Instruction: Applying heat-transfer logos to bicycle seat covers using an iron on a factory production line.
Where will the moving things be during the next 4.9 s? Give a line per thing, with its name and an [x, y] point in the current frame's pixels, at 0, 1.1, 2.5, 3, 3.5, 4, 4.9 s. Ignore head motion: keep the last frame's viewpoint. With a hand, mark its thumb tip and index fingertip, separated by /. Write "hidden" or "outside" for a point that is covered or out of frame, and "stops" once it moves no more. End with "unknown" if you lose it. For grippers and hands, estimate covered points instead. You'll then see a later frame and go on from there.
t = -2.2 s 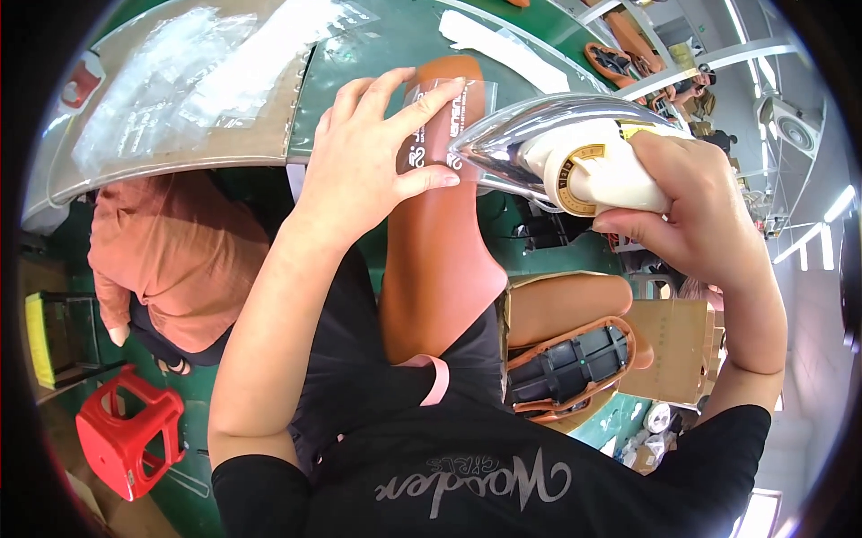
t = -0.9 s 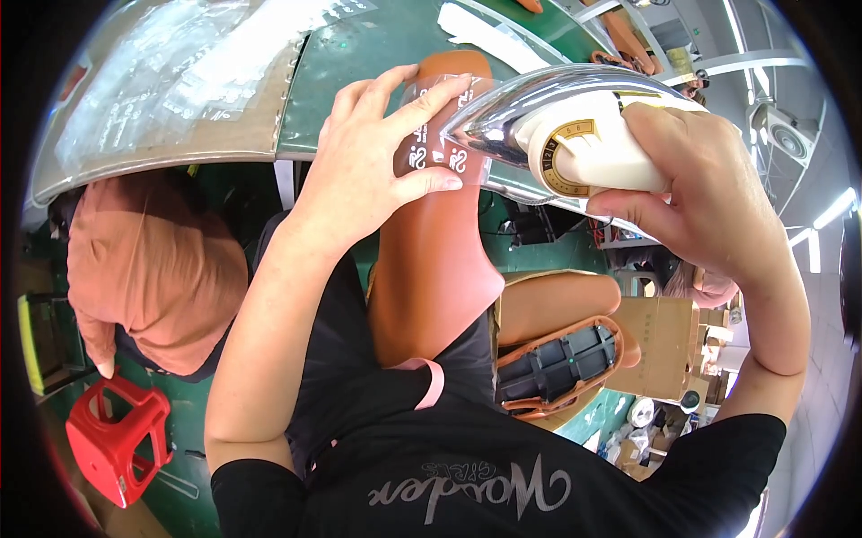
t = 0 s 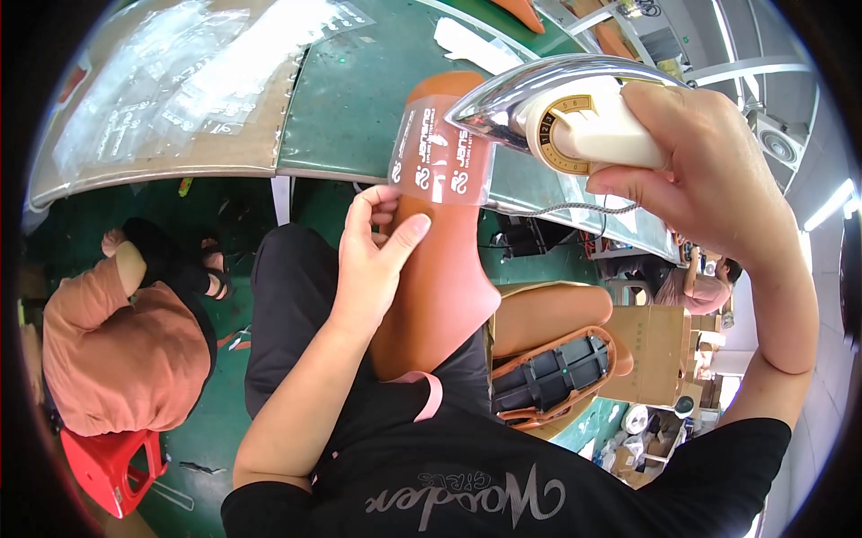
cream and chrome iron: [566, 114] [571, 101] [581, 126] [559, 176] [561, 150] [559, 113] [630, 130]
clear logo transfer film: [440, 152] [414, 150] [424, 158] [419, 152] [419, 156] [426, 158] [413, 154]
left hand: [431, 221]/[404, 192] [359, 174]/[381, 168] [365, 172]/[386, 170] [373, 172]/[389, 166] [371, 174]/[386, 172] [374, 176]/[387, 172] [328, 164]/[357, 145]
right hand: [611, 184]/[642, 133] [616, 166]/[652, 119] [624, 198]/[659, 138] [595, 267]/[624, 198] [596, 234]/[637, 173] [606, 190]/[634, 121] [663, 186]/[678, 141]

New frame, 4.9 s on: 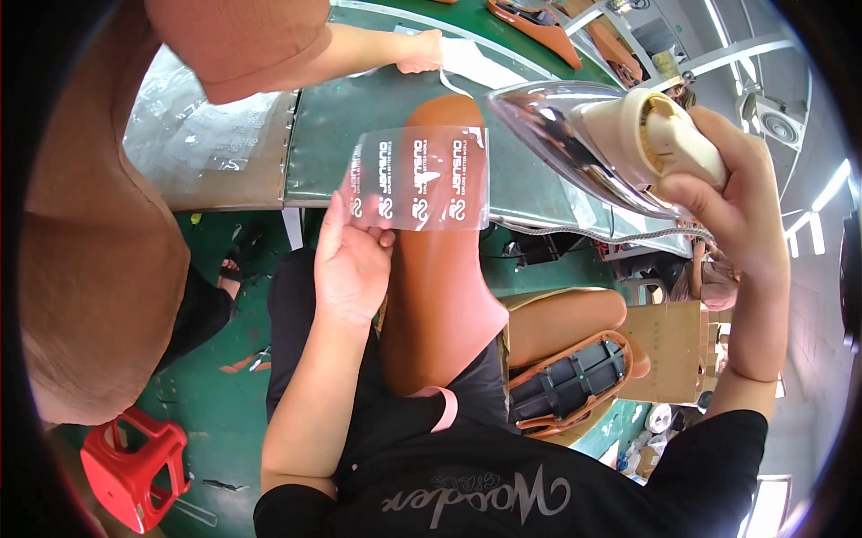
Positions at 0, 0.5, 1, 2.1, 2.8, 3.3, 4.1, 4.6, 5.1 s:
cream and chrome iron: [613, 145] [588, 133] [565, 142] [567, 158] stops
brown bicycle seat: [440, 258] [440, 258] [440, 258] [440, 258] [417, 261] [371, 314] [405, 274] [392, 285] [402, 285]
clear logo transfer film: [415, 178] [358, 184] [369, 195] [381, 201] [266, 288] [271, 335] [338, 212] [324, 245] [328, 234]
left hand: [333, 193]/[361, 172] [281, 211]/[299, 182] [290, 253]/[307, 220] [260, 279]/[284, 231] [289, 292]/[289, 273] [300, 357]/[297, 320] [333, 226]/[348, 235] [331, 255]/[355, 253] [334, 261]/[358, 245]
right hand: [655, 194]/[671, 144] [615, 154]/[606, 155] [588, 162]/[574, 161] [583, 188]/[572, 175] [436, 233]/[435, 222] [432, 282]/[439, 268] [393, 365]/[457, 286] [384, 363]/[428, 283] [411, 373]/[420, 289]

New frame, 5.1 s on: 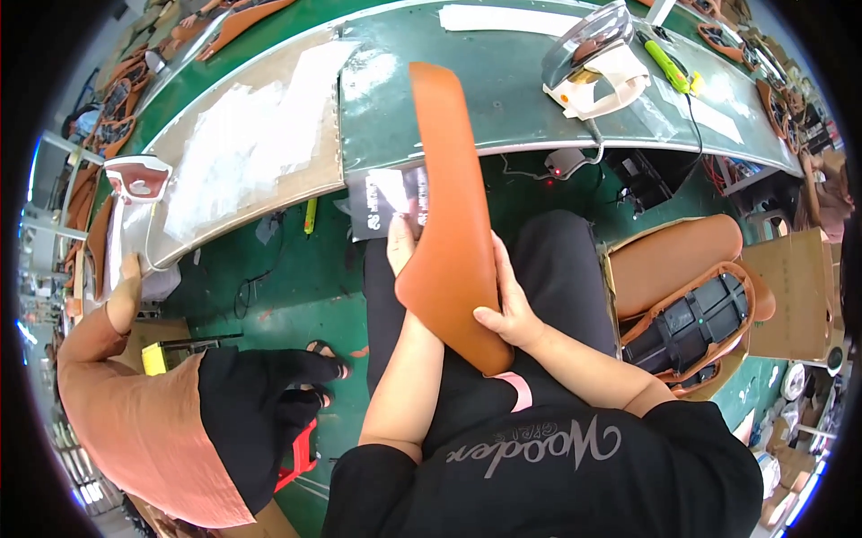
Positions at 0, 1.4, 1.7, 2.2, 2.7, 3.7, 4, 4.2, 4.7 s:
brown bicycle seat: [454, 229] [435, 221] [435, 221] [435, 221] [442, 216] [446, 211] [445, 183] stops
clear logo transfer film: [388, 202] [455, 167] [435, 163] [432, 160] [452, 215] [445, 214] [421, 153] [434, 135] [428, 131]
left hand: [399, 224]/[419, 206] [406, 165]/[401, 167] [398, 153]/[388, 159] [395, 152]/[385, 155] [422, 234]/[426, 218] [434, 218]/[426, 213] [363, 147]/[365, 145] [358, 132]/[360, 135] [360, 129]/[361, 133]
right hand: [478, 315]/[490, 235] [492, 151]/[472, 171] [483, 156]/[466, 170] [472, 154]/[460, 164] [452, 236]/[468, 172] [452, 270]/[476, 190] [488, 210]/[493, 142] [494, 142]/[495, 100] [469, 132]/[474, 137]

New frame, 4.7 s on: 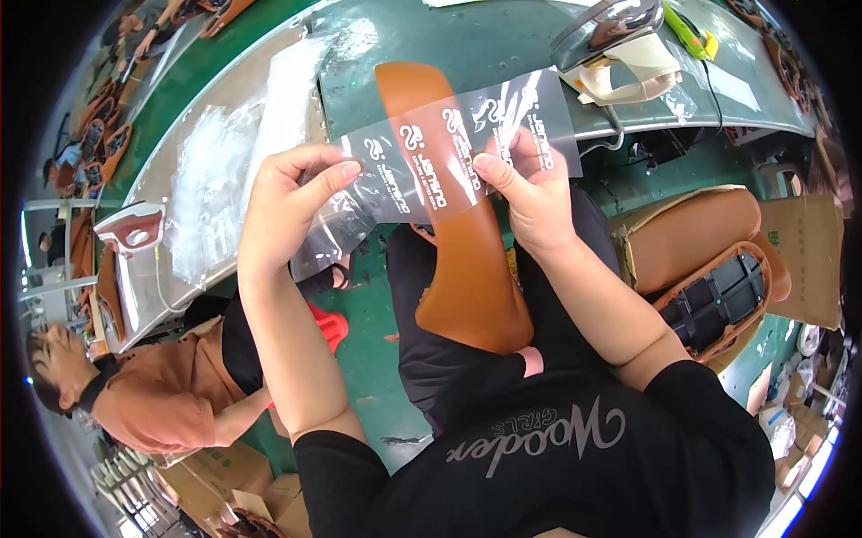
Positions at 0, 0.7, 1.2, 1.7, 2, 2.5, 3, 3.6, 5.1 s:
clear logo transfer film: [434, 161] [444, 154] [450, 150] [452, 153] [453, 155] [456, 155] [455, 156] [456, 152] [448, 147]
left hand: [356, 169]/[356, 169] [354, 165]/[360, 164] [362, 161]/[361, 157] [411, 162]/[385, 129] [412, 155]/[384, 165] [412, 157]/[403, 164] [412, 156]/[389, 165] [409, 153]/[386, 161] [414, 141]/[389, 150]
right hand: [482, 160]/[488, 163] [489, 161]/[495, 163] [490, 154]/[498, 159] [497, 152]/[498, 152] [496, 153]/[503, 156] [484, 168]/[492, 164] [505, 163]/[509, 160] [487, 158]/[494, 165] [492, 145]/[497, 155]

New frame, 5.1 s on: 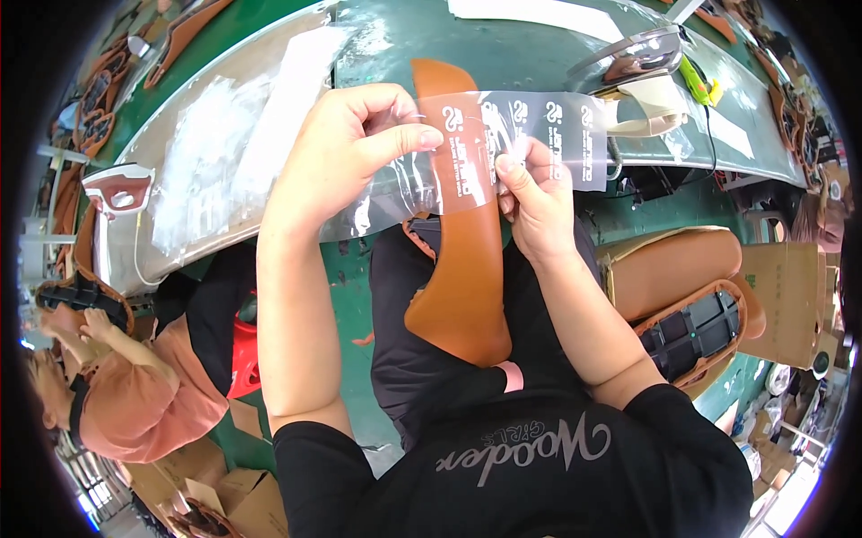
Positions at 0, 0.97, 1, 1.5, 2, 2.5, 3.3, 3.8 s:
cream and chrome iron: [629, 83] [629, 83] [629, 83] [629, 83] [629, 83] [629, 83] [628, 77] [592, 161]
clear logo transfer film: [462, 152] [500, 143] [500, 143] [490, 145] [493, 145] [491, 142] [455, 153] [450, 155]
left hand: [432, 139]/[405, 145] [436, 144]/[454, 116] [436, 144]/[454, 116] [452, 209]/[454, 120] [435, 212]/[452, 115] [436, 209]/[454, 111] stops

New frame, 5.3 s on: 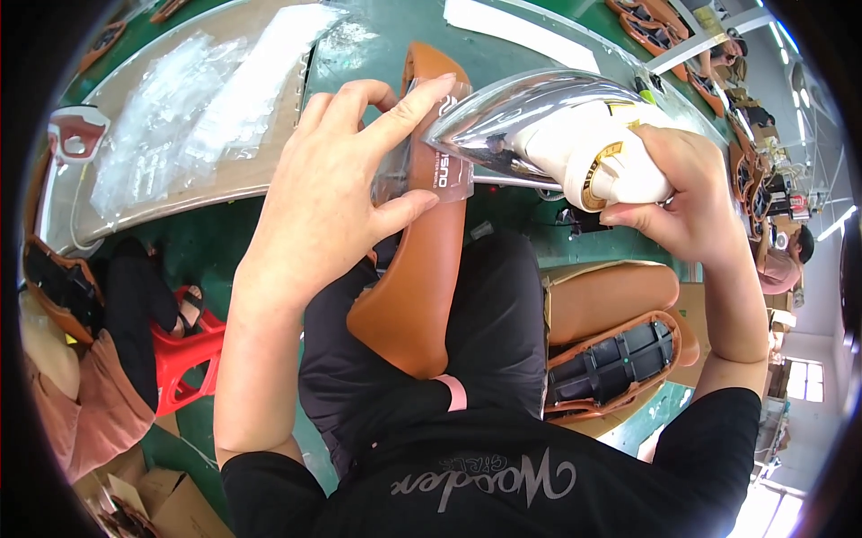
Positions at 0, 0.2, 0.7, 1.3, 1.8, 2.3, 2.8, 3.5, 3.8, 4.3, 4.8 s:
cream and chrome iron: [555, 134] [555, 128] [554, 119] [559, 110] [560, 118] [565, 156] [555, 151] [560, 162] [541, 184] [545, 158] [549, 136]
left hand: [406, 202]/[451, 85] [413, 204]/[417, 50] [417, 208]/[400, 55] [431, 211]/[389, 62] [422, 203]/[387, 65] [420, 206]/[380, 69] [421, 206]/[381, 72] [426, 210]/[376, 75] [429, 213]/[361, 85] stops
right hand: [603, 225]/[629, 161] [603, 213]/[640, 161] [607, 204]/[637, 150] [609, 183]/[627, 133] [609, 179]/[627, 136] [616, 226]/[634, 176] [604, 203]/[620, 169] [607, 239]/[624, 183] [579, 279]/[603, 210] [593, 249]/[613, 179] [600, 194]/[623, 159]

